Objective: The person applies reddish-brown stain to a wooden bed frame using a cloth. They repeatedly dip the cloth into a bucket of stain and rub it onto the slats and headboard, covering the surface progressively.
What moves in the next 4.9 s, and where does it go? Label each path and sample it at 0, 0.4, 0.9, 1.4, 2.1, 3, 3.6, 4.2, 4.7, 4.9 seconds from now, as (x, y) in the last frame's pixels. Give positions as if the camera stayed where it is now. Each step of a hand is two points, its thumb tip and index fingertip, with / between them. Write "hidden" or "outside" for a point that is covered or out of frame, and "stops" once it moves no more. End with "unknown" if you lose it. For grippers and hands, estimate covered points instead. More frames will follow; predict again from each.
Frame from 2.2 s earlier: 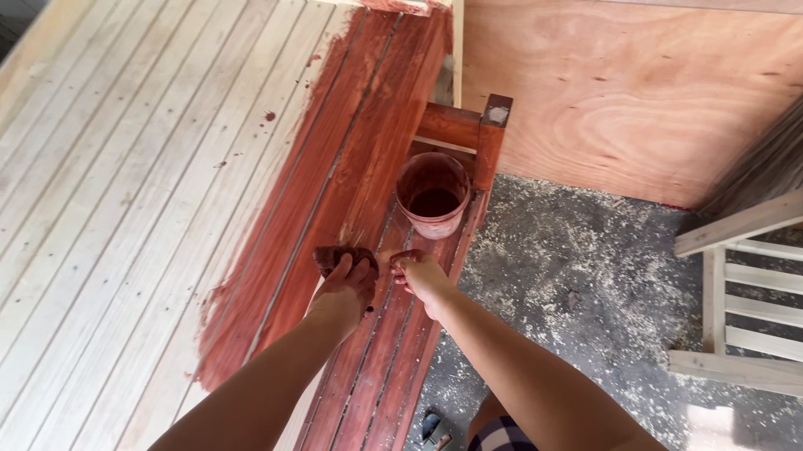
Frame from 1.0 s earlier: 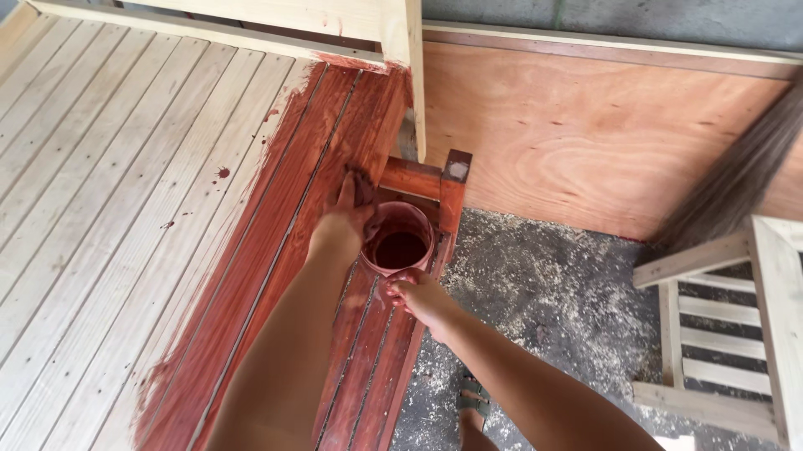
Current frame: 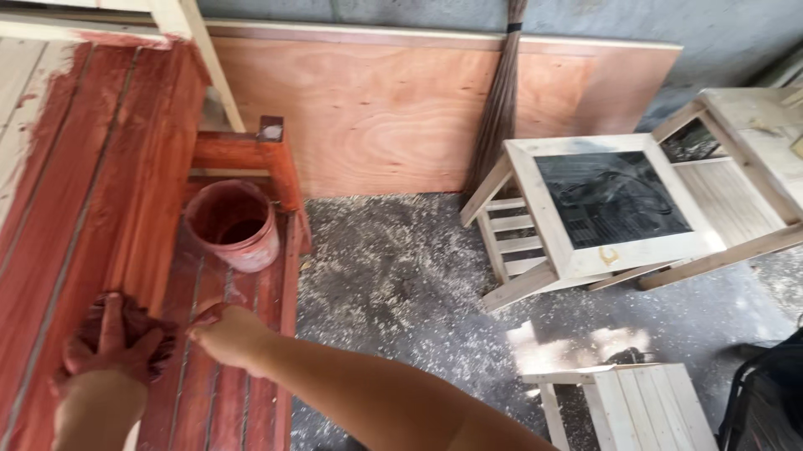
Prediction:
stain-soaked cloth: (123, 332) (124, 273) (123, 384) (149, 322) (139, 381) (144, 298) (135, 280) (103, 424) outside outside
left hand: (149, 355)/(158, 330) (151, 311)/(161, 285) (155, 413)/(154, 357) (168, 366)/(177, 324) (165, 428)/(181, 386) (156, 335)/(173, 301) (160, 316)/(160, 280) outside/(148, 420) outside outside
right hand: (183, 331)/(182, 326) (152, 312)/(173, 301) (106, 374)/(131, 351) (141, 364)/(162, 338) (149, 393)/(170, 389) (196, 370)/(201, 363) (243, 354)/(240, 350) (230, 430)/(222, 424) outside outside

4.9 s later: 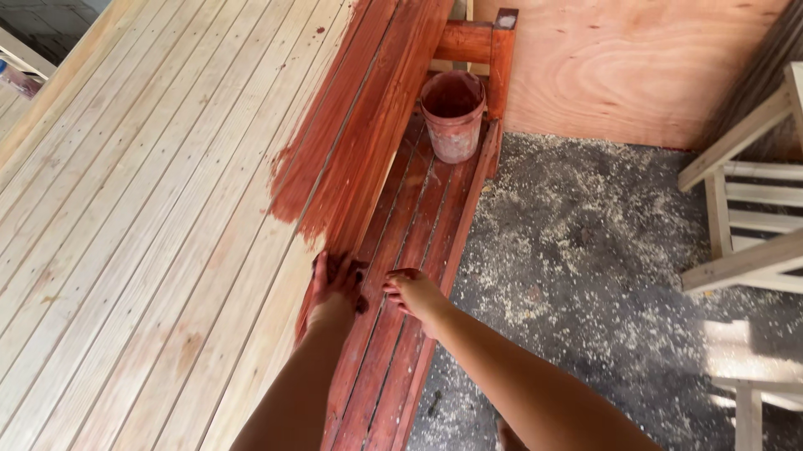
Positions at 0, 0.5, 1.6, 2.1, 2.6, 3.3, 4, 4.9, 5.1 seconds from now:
stain-soaked cloth: (340, 273) (386, 173) (314, 235) (307, 286) (353, 180) (400, 81) (413, 35) (412, 48) (397, 30)
left hand: (356, 303)/(358, 279) (393, 210)/(404, 180) (324, 251)/(319, 234) (330, 290)/(337, 261) (376, 181)/(383, 157) (429, 65)/(431, 45) (440, 25)/(432, 5) (441, 41)/(443, 37) (414, 37)/(410, 45)
right hand: (394, 277)/(387, 277) (463, 224)/(453, 226) (380, 239)/(372, 239) (381, 227)/(393, 210) (400, 125)/(411, 100) (441, 57)/(449, 41) (442, 7)/outside (430, 2)/outside (431, 12)/(424, 2)

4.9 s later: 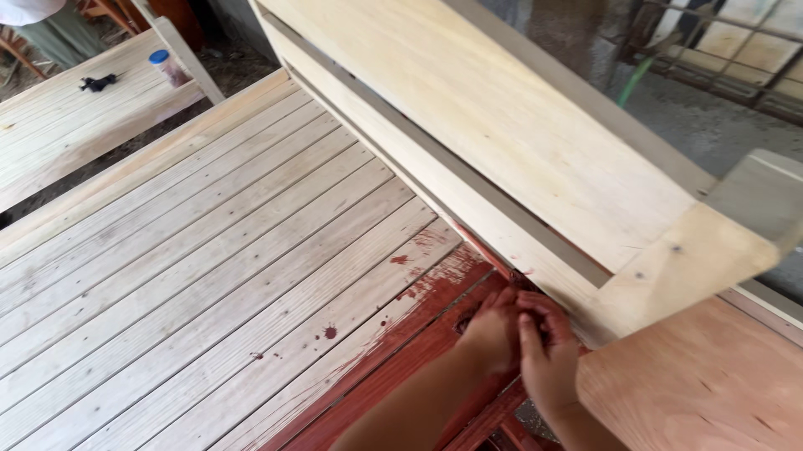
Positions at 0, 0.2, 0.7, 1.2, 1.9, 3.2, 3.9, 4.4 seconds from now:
stain-soaked cloth: (487, 313) (485, 274) (442, 253) (470, 276) (354, 306) (435, 242) (418, 228) (456, 253)
left hand: (526, 336)/(533, 325) (497, 301)/(491, 297) (476, 276)/(476, 264) (492, 320)/(517, 291) (390, 334)/(381, 286) (458, 261)/(475, 244) (429, 235)/(430, 206) (457, 276)/(478, 256)
right hand: (525, 317)/(520, 303) (523, 319)/(523, 299) (522, 327)/(522, 306) (516, 308)/(521, 291) (463, 307)/(487, 275) (433, 344)/(488, 285) (431, 344)/(484, 284) (472, 330)/(514, 282)

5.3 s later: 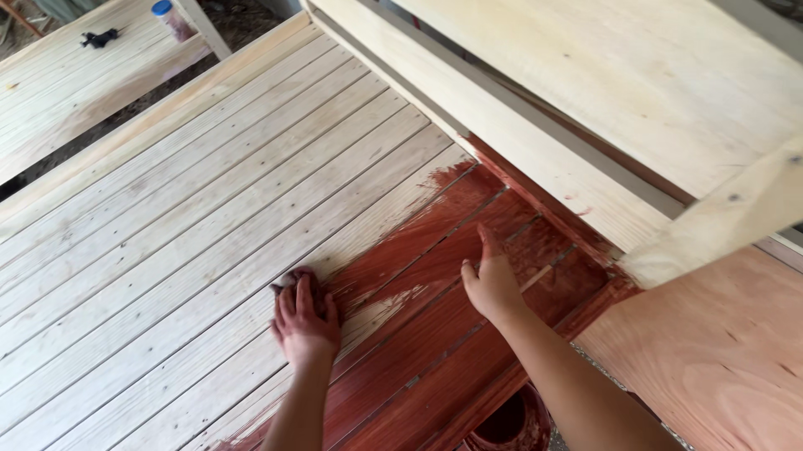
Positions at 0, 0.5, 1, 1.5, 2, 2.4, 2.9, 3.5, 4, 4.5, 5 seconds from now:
stain-soaked cloth: (299, 293) (471, 183) (339, 285) (292, 315) (441, 247) (242, 384) (356, 290) (285, 317) (233, 331) (449, 175) (461, 178)
left hand: (332, 297)/(316, 278) (496, 189)/(474, 162) (353, 312)/(348, 272) (315, 331)/(297, 303) (463, 264)/(462, 233) (252, 392)/(243, 373) (383, 310)/(362, 281) (284, 337)/(283, 305) (251, 328)/(225, 321) (463, 195)/(439, 164) (470, 190)/(468, 170)
right hand: (464, 259)/(483, 221) (495, 260)/(514, 220) (437, 261)/(447, 223) (443, 256)/(446, 216) (477, 227)/(477, 198) (406, 265)/(402, 237) (428, 255)/(423, 228) (377, 272)/(378, 243) (394, 257)/(398, 228) (476, 203)/(478, 184) (484, 198)/(488, 179)

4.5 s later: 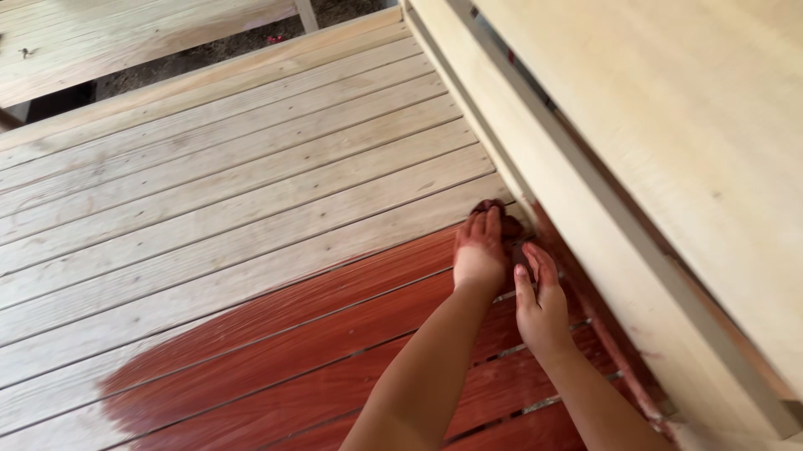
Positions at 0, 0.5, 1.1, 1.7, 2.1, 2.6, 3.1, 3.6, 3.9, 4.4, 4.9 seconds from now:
stain-soaked cloth: (497, 222) (509, 228) (491, 226) (232, 305) (304, 275) (236, 304) (230, 303) (262, 298) (167, 326) (435, 221) (492, 199)
left hand: (506, 247)/(491, 207) (514, 244)/(519, 222) (497, 252)/(501, 223) (236, 314)/(229, 293) (316, 286)/(319, 269) (240, 311)/(243, 292) (253, 308)/(233, 292) (267, 309)/(267, 285) (187, 326)/(167, 314) (448, 235)/(442, 224) (495, 212)/(494, 202)
right hand: (520, 268)/(528, 246) (531, 266)/(541, 244) (502, 250)/(511, 229) (374, 252)/(382, 224) (374, 252)/(377, 233) (327, 272)/(330, 251) (333, 269)/(337, 247) (347, 262)/(352, 242) (372, 258)/(374, 237) (484, 234)/(484, 218) (519, 226)/(519, 213)

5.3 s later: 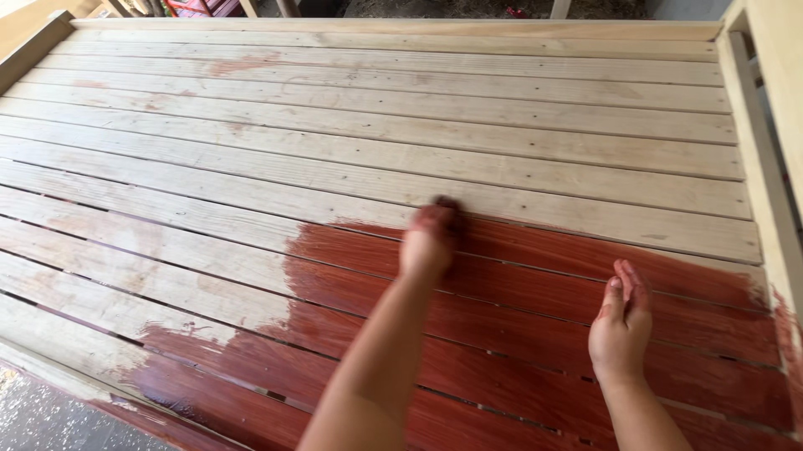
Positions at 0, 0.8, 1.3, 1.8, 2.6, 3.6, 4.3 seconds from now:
stain-soaked cloth: (444, 217) (580, 251) (716, 277) (709, 265) (378, 214) (684, 326) (365, 248)
left hand: (444, 230)/(451, 212) (584, 280)/(594, 248) (711, 299)/(731, 291) (719, 276)/(734, 252) (379, 217)/(384, 199) (683, 349)/(700, 339) (370, 263)/(377, 238)
right hand: (619, 282)/(621, 264) (693, 333)/(696, 316) (767, 395)/(765, 375) (776, 399)/(774, 373) (646, 303)/(642, 282) (752, 363)/(754, 341) (549, 289)/(553, 270)

